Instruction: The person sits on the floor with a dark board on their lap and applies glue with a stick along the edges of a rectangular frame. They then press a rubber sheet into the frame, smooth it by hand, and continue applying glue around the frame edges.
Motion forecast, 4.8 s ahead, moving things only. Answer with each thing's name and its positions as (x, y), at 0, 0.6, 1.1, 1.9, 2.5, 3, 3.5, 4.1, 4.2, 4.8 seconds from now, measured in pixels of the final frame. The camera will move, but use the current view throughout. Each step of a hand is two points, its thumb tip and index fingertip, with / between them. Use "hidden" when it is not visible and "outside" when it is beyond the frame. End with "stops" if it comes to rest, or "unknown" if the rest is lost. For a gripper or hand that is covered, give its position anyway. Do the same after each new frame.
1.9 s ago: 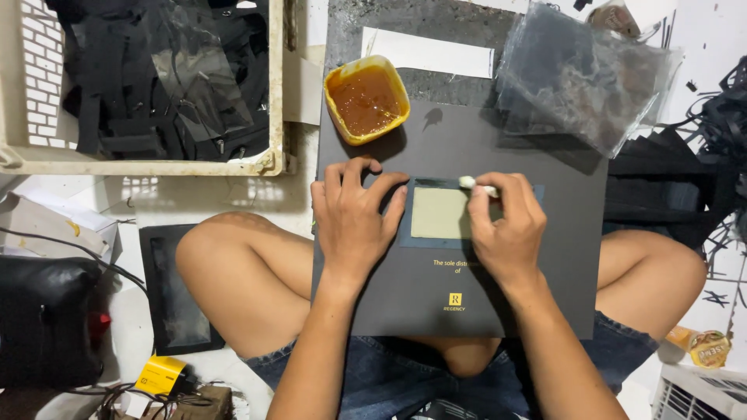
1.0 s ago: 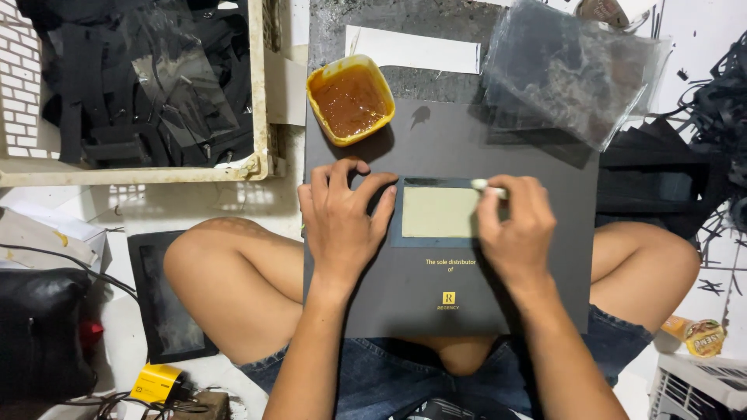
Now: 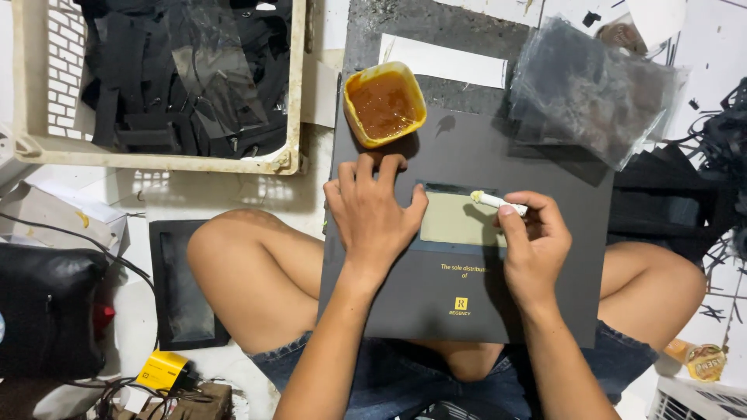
white glue applicator stick: (498, 203) (505, 171) (401, 96) (594, 206) (484, 200) (485, 195) (511, 199) (594, 201) (561, 173) (424, 106)
left hand: (418, 190)/(404, 168) (405, 180)/(398, 166) (411, 191)/(398, 169) (413, 180)/(397, 167) (416, 187)/(399, 172) (417, 186)/(401, 173) (417, 187)/(403, 173) (414, 183)/(401, 171) (411, 183)/(397, 169) (408, 181)/(394, 165)
right hand: (504, 207)/(509, 198) (510, 180)/(522, 162) (394, 94)/(398, 83) (637, 204)/(625, 197) (486, 201)/(488, 195) (490, 200)/(491, 196) (510, 202)/(512, 197) (604, 210)/(617, 198) (575, 186)/(607, 159) (432, 87)/(432, 89)

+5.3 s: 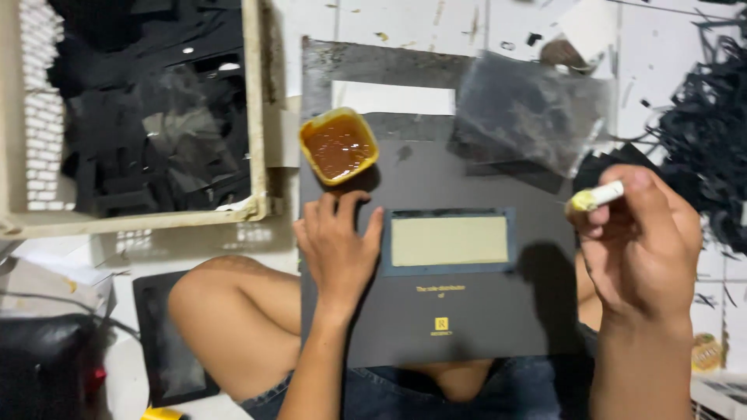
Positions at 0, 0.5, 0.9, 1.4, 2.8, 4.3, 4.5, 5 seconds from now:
white glue applicator stick: (596, 196) (514, 216) (441, 218) (509, 211) (384, 139) (484, 213) (447, 216) (522, 212)
right hand: (642, 176)/(611, 180) (521, 219)/(520, 212) (447, 216)/(441, 211) (514, 213)/(514, 210) (401, 116)/(399, 129) (489, 211)/(487, 208) (454, 214)/(450, 212) (530, 211)/(528, 209)

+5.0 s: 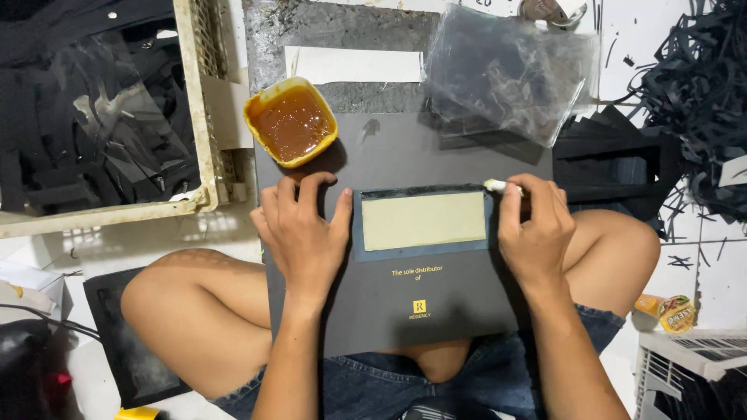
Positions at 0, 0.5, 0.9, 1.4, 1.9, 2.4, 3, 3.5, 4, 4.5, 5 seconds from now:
white glue applicator stick: (503, 187) (515, 188) (506, 214) (402, 151) (308, 117) (480, 110) (347, 122) (490, 162) (508, 203) (497, 214) (497, 240)
right hand: (512, 185)/(509, 184) (525, 186)/(523, 185) (510, 206)/(510, 206) (421, 165)/(418, 144) (313, 95)/(319, 96) (527, 92)/(504, 89) (365, 131)/(358, 112) (525, 151)/(507, 149) (521, 206)/(516, 199) (505, 212)/(499, 210) (504, 233)/(499, 234)

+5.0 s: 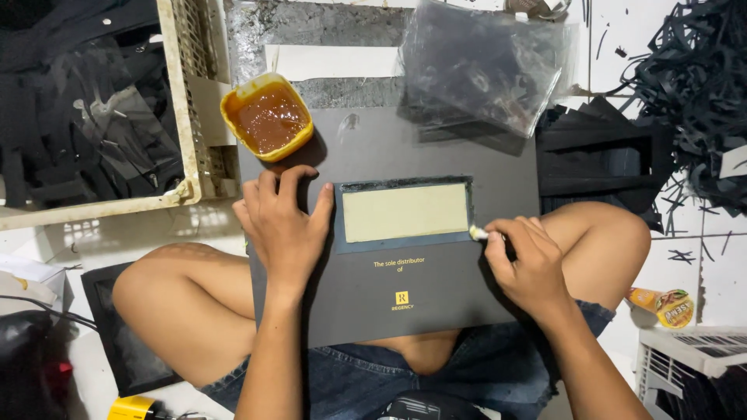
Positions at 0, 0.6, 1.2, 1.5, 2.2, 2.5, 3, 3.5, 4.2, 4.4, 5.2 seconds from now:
white glue applicator stick: (484, 236) (483, 221) (482, 219) (480, 207) (484, 223) (475, 210) (478, 200) (485, 204) (469, 240) (474, 237) (494, 208)
right hand: (492, 228)/(486, 230) (492, 210)/(487, 215) (492, 209)/(488, 214) (489, 206)/(485, 205) (495, 218)/(490, 219) (483, 208)/(481, 208) (488, 196)/(484, 196) (498, 202)/(492, 202) (477, 234)/(473, 238) (488, 232)/(484, 234) (512, 209)/(503, 206)

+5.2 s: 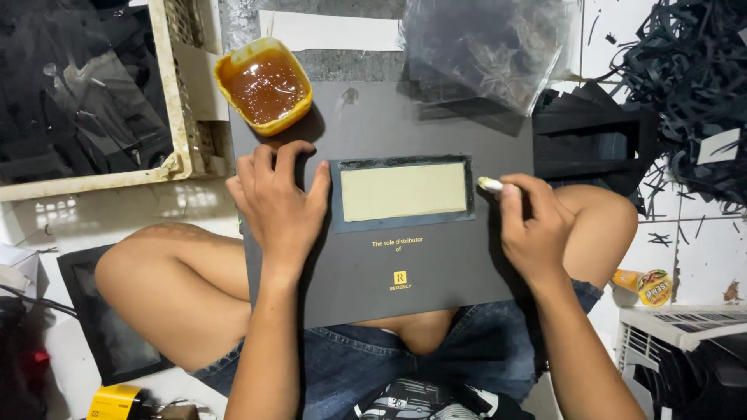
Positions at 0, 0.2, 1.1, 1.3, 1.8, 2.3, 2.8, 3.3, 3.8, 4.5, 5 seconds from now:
white glue applicator stick: (493, 186) (477, 173) (482, 221) (508, 229) (505, 211) (494, 221) (476, 220) (360, 120) (265, 74) (328, 107) (414, 178)
left hand: (325, 167)/(310, 153) (324, 167)/(311, 154) (323, 166)/(310, 153) (323, 167)/(309, 154) (320, 169)/(308, 156) (323, 167)/(309, 155) (323, 167)/(309, 156) (320, 169)/(305, 152) (308, 168)/(293, 151) (315, 166)/(299, 152) (319, 171)/(305, 156)
right hand: (510, 186)/(502, 183) (486, 171)/(481, 169) (494, 213)/(490, 213) (531, 217)/(518, 219) (531, 214)/(519, 206) (501, 218)/(502, 216) (488, 219)/(487, 209) (376, 121)/(373, 101) (259, 73)/(264, 64) (342, 112)/(331, 105) (444, 165)/(427, 160)

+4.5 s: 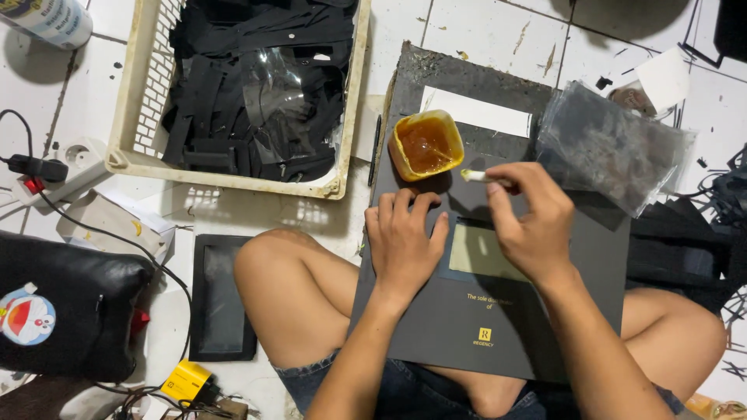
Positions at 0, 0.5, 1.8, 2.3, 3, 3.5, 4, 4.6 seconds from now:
white glue applicator stick: (483, 176) (541, 247) (497, 291) (503, 295) (500, 293) (531, 300) (577, 303) (549, 298)
left hand: (444, 216)/(436, 203) (445, 221)/(439, 207) (446, 237)/(445, 212) stops
right hand: (492, 182)/(487, 175) (574, 243)/(555, 235) (495, 291)/(500, 290) (499, 294)/(503, 293) (495, 294)/(498, 291) (526, 294)/(530, 292) (576, 298)/(581, 299) (548, 294)/(551, 295)

